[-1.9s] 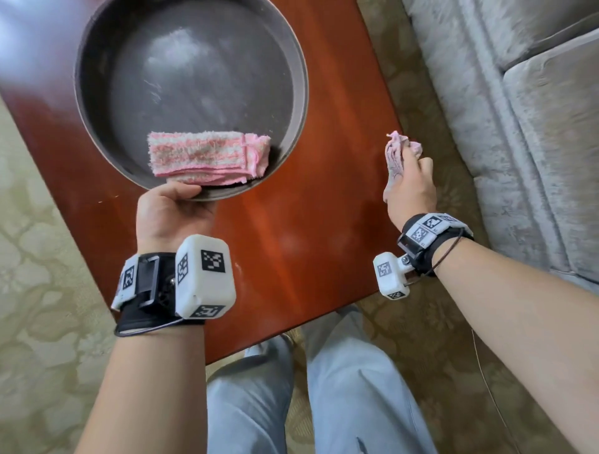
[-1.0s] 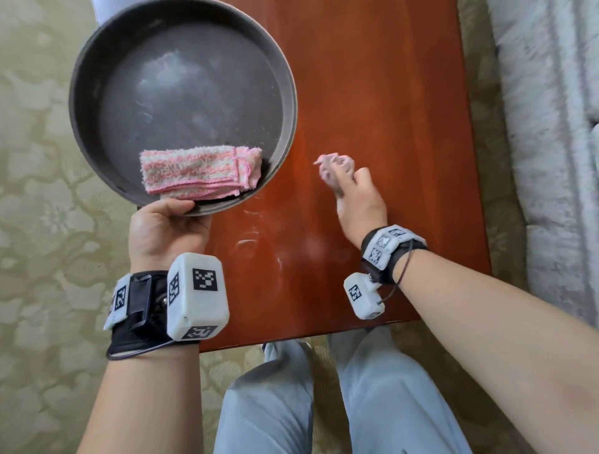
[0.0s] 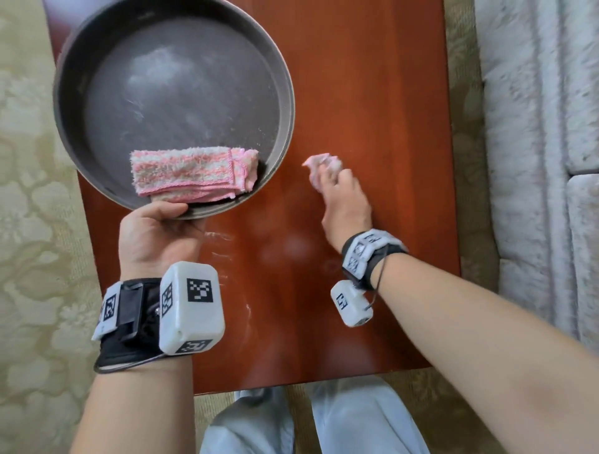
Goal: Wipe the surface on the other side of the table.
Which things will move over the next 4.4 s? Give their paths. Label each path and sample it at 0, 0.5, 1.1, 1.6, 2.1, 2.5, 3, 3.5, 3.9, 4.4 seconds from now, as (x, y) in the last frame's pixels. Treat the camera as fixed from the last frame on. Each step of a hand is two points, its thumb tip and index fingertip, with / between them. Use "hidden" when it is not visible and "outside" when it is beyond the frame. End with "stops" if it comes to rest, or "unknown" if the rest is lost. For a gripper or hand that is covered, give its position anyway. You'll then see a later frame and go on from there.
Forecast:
round dark gray tray: (174, 104) (142, 100) (35, 155) (19, 164) outside outside outside outside outside outside
folded pink striped towel: (194, 174) (170, 173) (83, 220) (70, 223) outside outside outside outside outside outside
crumpled pale pink cloth: (323, 169) (413, 126) (238, 216) (307, 128) (194, 204) (222, 119) (237, 105) (185, 203) (146, 138) (145, 163)
left hand: (189, 213)/(180, 174) (166, 212)/(156, 171) (79, 263)/(75, 220) (70, 267)/(69, 223) (4, 289)/outside outside outside outside outside outside
right hand: (335, 207)/(330, 167) (407, 154)/(417, 114) (261, 251)/(241, 220) (308, 155)/(306, 125) (226, 229)/(199, 201) (240, 147)/(214, 115) (257, 137)/(239, 105) (227, 214)/(192, 209) (175, 146)/(154, 141) (163, 166)/(158, 164)

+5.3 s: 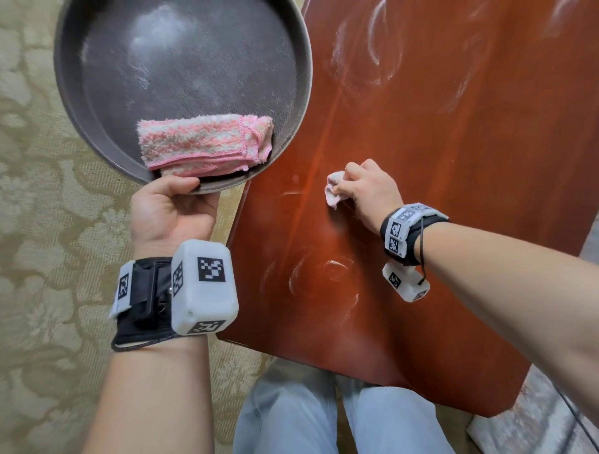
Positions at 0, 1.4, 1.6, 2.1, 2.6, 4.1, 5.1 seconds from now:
round dark gray tray: (183, 70) (227, 124) (241, 143) (261, 156) (219, 217) (117, 277) (54, 333)
folded pink striped towel: (205, 144) (244, 193) (258, 209) (273, 216) (233, 272) (155, 322) (105, 365)
crumpled pale pink cloth: (336, 188) (323, 229) (376, 169) (422, 171) (340, 260) (296, 265) (237, 242)
left hand: (204, 186)/(203, 156) (245, 234)/(231, 198) (261, 253)/(248, 218) (273, 256)/(260, 225) (231, 317)/(219, 276) (157, 368)/(150, 327) (119, 392)/(98, 397)
right hand: (353, 196)/(336, 192) (345, 244)/(322, 232) (391, 199)/(370, 170) (428, 205)/(419, 171) (353, 290)/(337, 257) (317, 284)/(294, 266) (259, 254)/(238, 238)

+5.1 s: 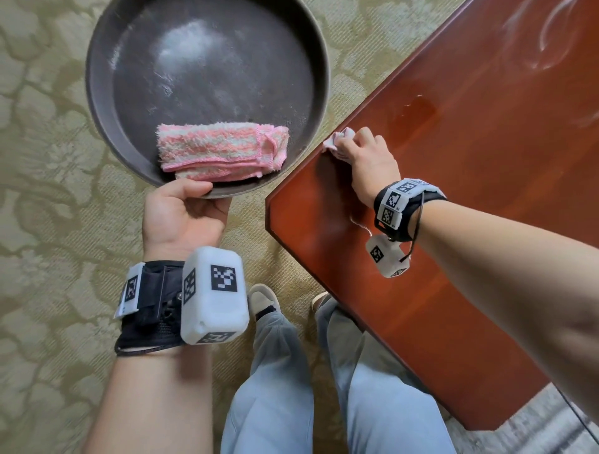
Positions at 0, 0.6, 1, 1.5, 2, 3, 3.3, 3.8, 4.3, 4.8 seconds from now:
round dark gray tray: (208, 82) (210, 77) (192, 98) (160, 135) (189, 145) (235, 129) (238, 130) (275, 116) (267, 123) (363, 116)
folded pink striped towel: (222, 151) (222, 148) (209, 166) (180, 196) (202, 206) (243, 190) (245, 191) (274, 183) (268, 182) (347, 179)
crumpled pale pink cloth: (339, 143) (331, 235) (322, 188) (310, 180) (304, 237) (351, 165) (347, 205) (366, 234) (360, 207) (398, 207)
left hand: (213, 189)/(205, 174) (208, 186)/(204, 167) (198, 204)/(193, 185) (171, 233)/(166, 213) (188, 239)/(183, 226) (230, 223)/(227, 212) (233, 225)/(231, 208) (258, 219)/(261, 191) (257, 218)/(256, 193) (330, 215)/(327, 185)
right hand: (354, 164)/(340, 141) (350, 232)/(328, 235) (350, 193)/(323, 170) (335, 188)/(323, 172) (312, 232)/(304, 225) (363, 164)/(352, 154) (355, 207)/(350, 204) (377, 233)/(357, 228) (364, 214)/(354, 209) (420, 220)/(398, 199)

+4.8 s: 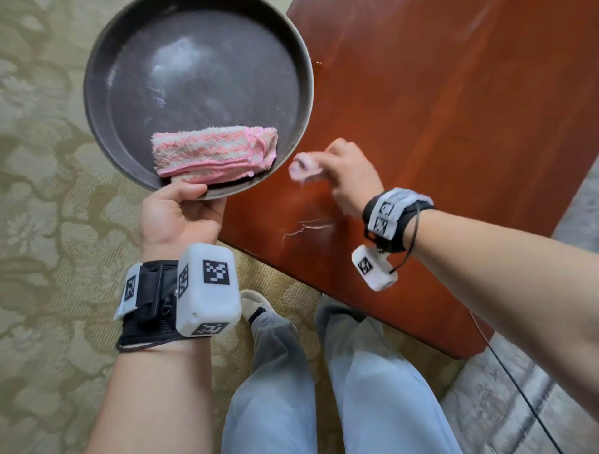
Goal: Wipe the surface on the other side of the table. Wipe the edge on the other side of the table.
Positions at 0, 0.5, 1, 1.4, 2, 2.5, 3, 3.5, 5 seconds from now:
round dark gray tray: (198, 91) (265, 68) (211, 119) (190, 148) (218, 159) (138, 166) (144, 165) (136, 162) (176, 310)
folded pink striped towel: (214, 154) (273, 134) (222, 180) (198, 205) (219, 211) (151, 220) (161, 217) (161, 215) (189, 347)
crumpled pale pink cloth: (305, 168) (421, 140) (343, 186) (331, 193) (378, 237) (300, 199) (348, 167) (274, 215) (300, 213)
left hand: (209, 192)/(201, 166) (266, 171)/(259, 143) (215, 216)/(213, 186) (186, 246)/(187, 202) (205, 246)/(209, 211) (142, 253)/(144, 220) (153, 251)/(154, 225) (158, 251)/(152, 228) (179, 379)/(176, 356)
right hand: (329, 174)/(302, 161) (432, 161)/(429, 135) (353, 215)/(354, 181) (339, 224)/(337, 185) (359, 265)/(390, 239) (294, 229)/(312, 195) (355, 202)/(355, 163) (291, 229)/(273, 207) (316, 233)/(299, 210)

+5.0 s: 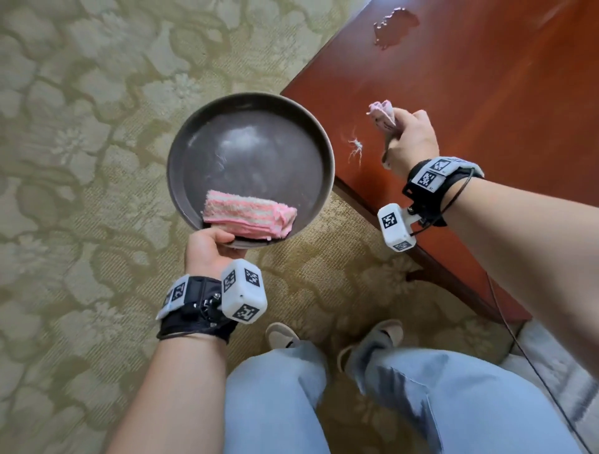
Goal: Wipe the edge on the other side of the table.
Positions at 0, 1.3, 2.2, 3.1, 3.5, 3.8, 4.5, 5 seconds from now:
round dark gray tray: (251, 169) (312, 225) (307, 216) (306, 218) (308, 220) stops
folded pink striped towel: (249, 215) (295, 246) (290, 238) (290, 239) (292, 240) (294, 241) stops
crumpled pale pink cloth: (384, 116) (381, 126) (348, 130) (303, 186) (371, 130) (415, 127) (346, 143) (362, 144)
left hand: (234, 241)/(232, 225) (276, 256)/(277, 247) (272, 249)/(267, 237) (272, 251)/(273, 234) (273, 253)/(274, 238) (276, 253)/(276, 238) (276, 249)/(273, 233) (276, 248)/(273, 231)
right hand: (395, 139)/(383, 116) (393, 134)/(390, 140) (359, 146)/(351, 128) (322, 195)/(308, 186) (380, 152)/(369, 142) (420, 157)/(422, 139) (362, 162)/(348, 145) (370, 167)/(354, 147)

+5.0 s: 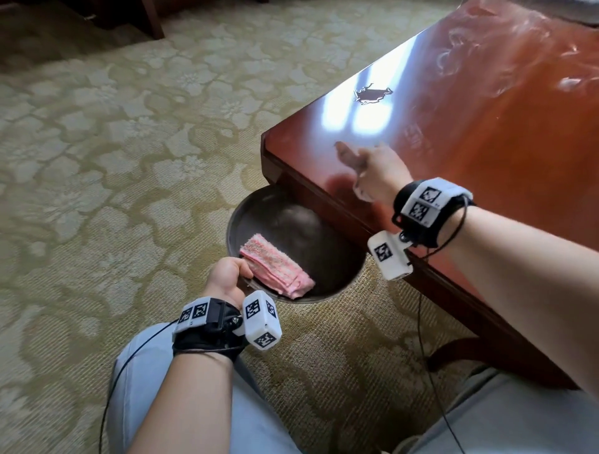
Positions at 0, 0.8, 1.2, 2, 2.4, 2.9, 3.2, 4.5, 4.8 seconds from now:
crumpled pale pink cloth: (349, 157) (351, 153) (295, 180) (288, 150) (323, 175) (333, 215) (329, 214) (282, 175) (290, 181)
left hand: (251, 276)/(251, 262) (250, 273)/(257, 263) (250, 275)/(263, 266) (246, 276)/(256, 265) (248, 279)/(256, 266) (250, 282)/(253, 271) (251, 282)/(257, 268) (247, 273)/(254, 262) (246, 272)/(254, 261)
right hand: (360, 180)/(342, 164) (364, 169)/(349, 153) (315, 182)/(289, 171) (306, 157)/(293, 147) (338, 176)/(334, 185) (345, 220)/(339, 221) (347, 224)/(342, 221) (297, 180)/(291, 174) (308, 183)/(301, 182)

